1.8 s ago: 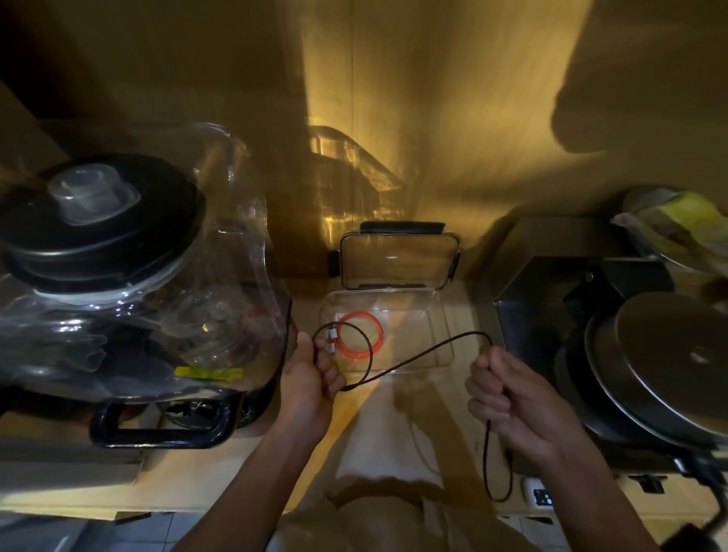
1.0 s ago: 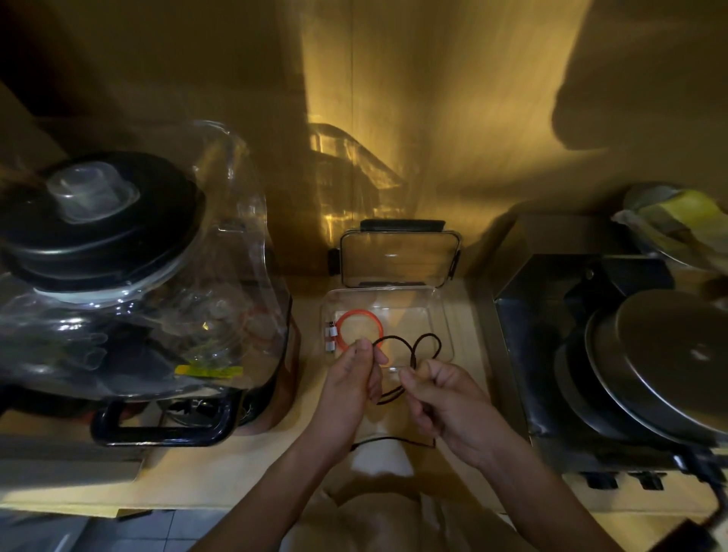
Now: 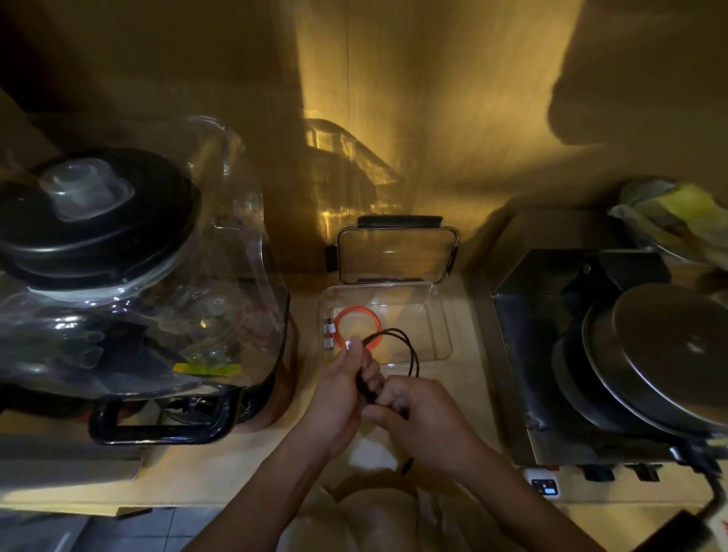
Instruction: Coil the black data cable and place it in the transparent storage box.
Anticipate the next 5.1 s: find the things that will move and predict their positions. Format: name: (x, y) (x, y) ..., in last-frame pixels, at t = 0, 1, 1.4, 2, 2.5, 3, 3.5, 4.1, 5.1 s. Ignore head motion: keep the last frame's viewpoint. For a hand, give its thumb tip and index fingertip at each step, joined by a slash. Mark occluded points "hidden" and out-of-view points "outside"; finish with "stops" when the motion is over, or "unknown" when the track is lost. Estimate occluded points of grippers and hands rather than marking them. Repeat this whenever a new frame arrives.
black data cable: (389, 360) (351, 359) (347, 363) (362, 368) (379, 375) (371, 373) (388, 369) (387, 365) (382, 376)
left hand: (356, 335)/(363, 369) (308, 328)/(321, 348) (307, 329)/(318, 350) (327, 334)/(339, 357) (352, 343)/(361, 371) (339, 341)/(346, 368) (366, 343)/(385, 378) (368, 350)/(376, 373) (345, 348)/(364, 367)
right hand: (362, 410)/(383, 421) (437, 412)/(452, 439) (462, 393)/(473, 416) (442, 372)/(444, 382) (438, 349)/(435, 366) (478, 336)/(460, 335) (381, 385)/(373, 391) (377, 406)/(366, 404) (397, 414)/(380, 412)

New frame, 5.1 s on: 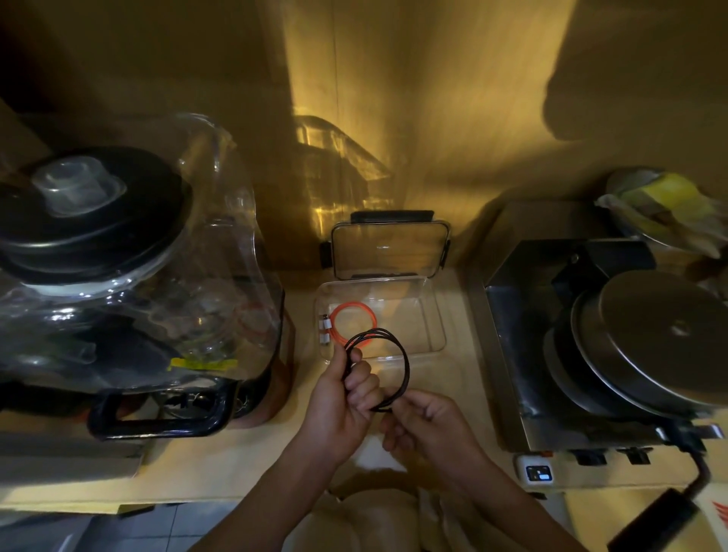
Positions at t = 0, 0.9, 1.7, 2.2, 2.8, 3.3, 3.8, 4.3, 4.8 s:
black data cable: (377, 366) (404, 352) (402, 318) stops
left hand: (340, 341)/(359, 358) (379, 347)/(394, 351) (384, 317)/(383, 317) (387, 312)/(384, 311) (388, 314)/(393, 314) (395, 310)/(394, 318) (384, 314)/(389, 320) (383, 319)/(383, 332) (381, 321)/(382, 333)
right hand: (391, 402)/(375, 402) (425, 370)/(412, 378) (419, 336)/(412, 337) (416, 327)/(408, 326) (411, 327)/(403, 328) (408, 327)/(400, 328) (409, 329)/(404, 325) (407, 335)/(404, 338) (413, 333)/(405, 320)

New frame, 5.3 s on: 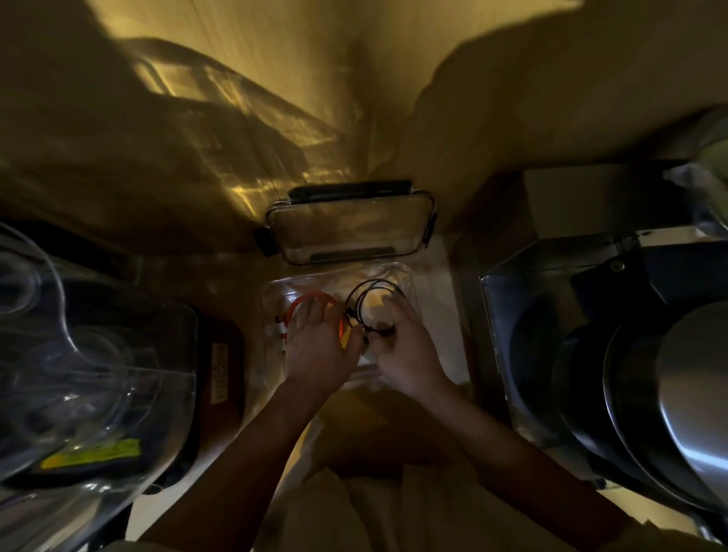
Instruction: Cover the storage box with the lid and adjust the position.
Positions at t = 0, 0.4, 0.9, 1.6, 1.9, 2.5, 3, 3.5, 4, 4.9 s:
clear lid with black latches: (351, 226) (351, 226) (352, 225) (354, 225) (355, 225) (346, 272) (363, 327) (356, 344) (355, 342) (340, 327)
left hand: (358, 326)/(343, 304) (317, 289)/(278, 253) (277, 242)/(257, 235) (275, 232)/(275, 225) (252, 241)/(261, 231) (202, 270)/(223, 270) (246, 356)/(249, 317) (262, 376)/(261, 331) (288, 382)/(272, 341) (282, 344)/(270, 337)
right hand: (369, 330)/(383, 294) (372, 280)/(416, 226) (396, 243)/(422, 209) (429, 239)/(432, 216) (437, 234)/(445, 216) (479, 273)/(468, 252) (513, 317)/(483, 313) (454, 343)/(446, 311) (441, 330)/(459, 295) (420, 316)/(423, 291)

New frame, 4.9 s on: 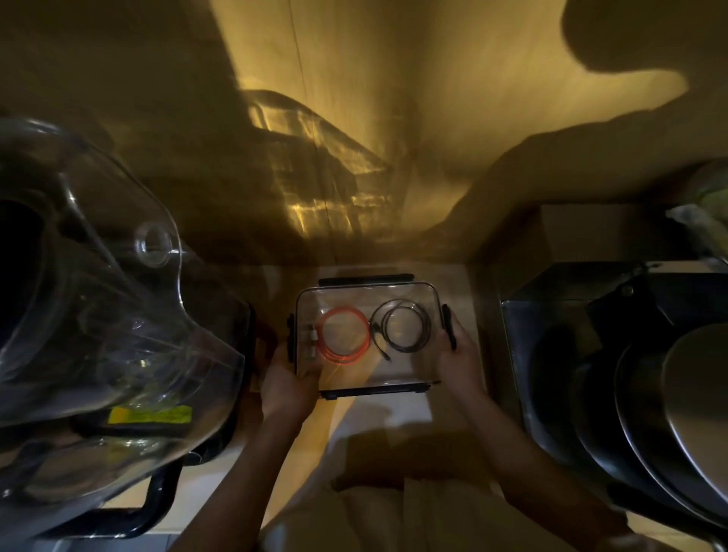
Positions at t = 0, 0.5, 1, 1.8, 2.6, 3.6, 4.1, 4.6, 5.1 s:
clear lid with black latches: (369, 336) (380, 339) (392, 345) stops
left hand: (318, 342)/(306, 337) (312, 339)/(309, 350) (325, 342)/(318, 345) (325, 374)/(310, 348) (346, 381)/(322, 334) (377, 403)/(379, 342) (374, 406)/(381, 345) (390, 356)/(376, 313) (390, 330)/(374, 284)
right hand: (443, 331)/(446, 310) (450, 338)/(451, 317) (462, 351)/(457, 335) (459, 379)/(481, 346) (459, 384)/(468, 347) (408, 406)/(423, 339) (410, 402)/(423, 340) (399, 364)/(419, 315) (394, 335)/(413, 284)

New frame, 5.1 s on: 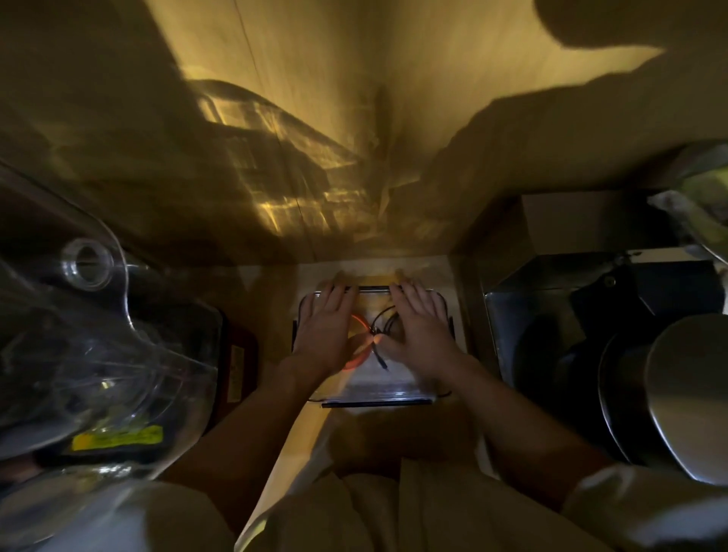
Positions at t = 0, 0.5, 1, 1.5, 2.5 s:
clear lid with black latches: (373, 345) (374, 345) (374, 344) (374, 344) (366, 302)
transparent storage box: (373, 349) (373, 349) (373, 349) (374, 348) (366, 305)
left hand: (372, 330)/(354, 282) (365, 332)/(358, 280) (364, 331)/(357, 278) (360, 371)/(362, 338) (338, 367)/(345, 336)
right hand: (377, 334)/(394, 280) (374, 333)/(387, 278) (375, 333)/(388, 278) (393, 365)/(401, 322) (403, 368)/(397, 328)

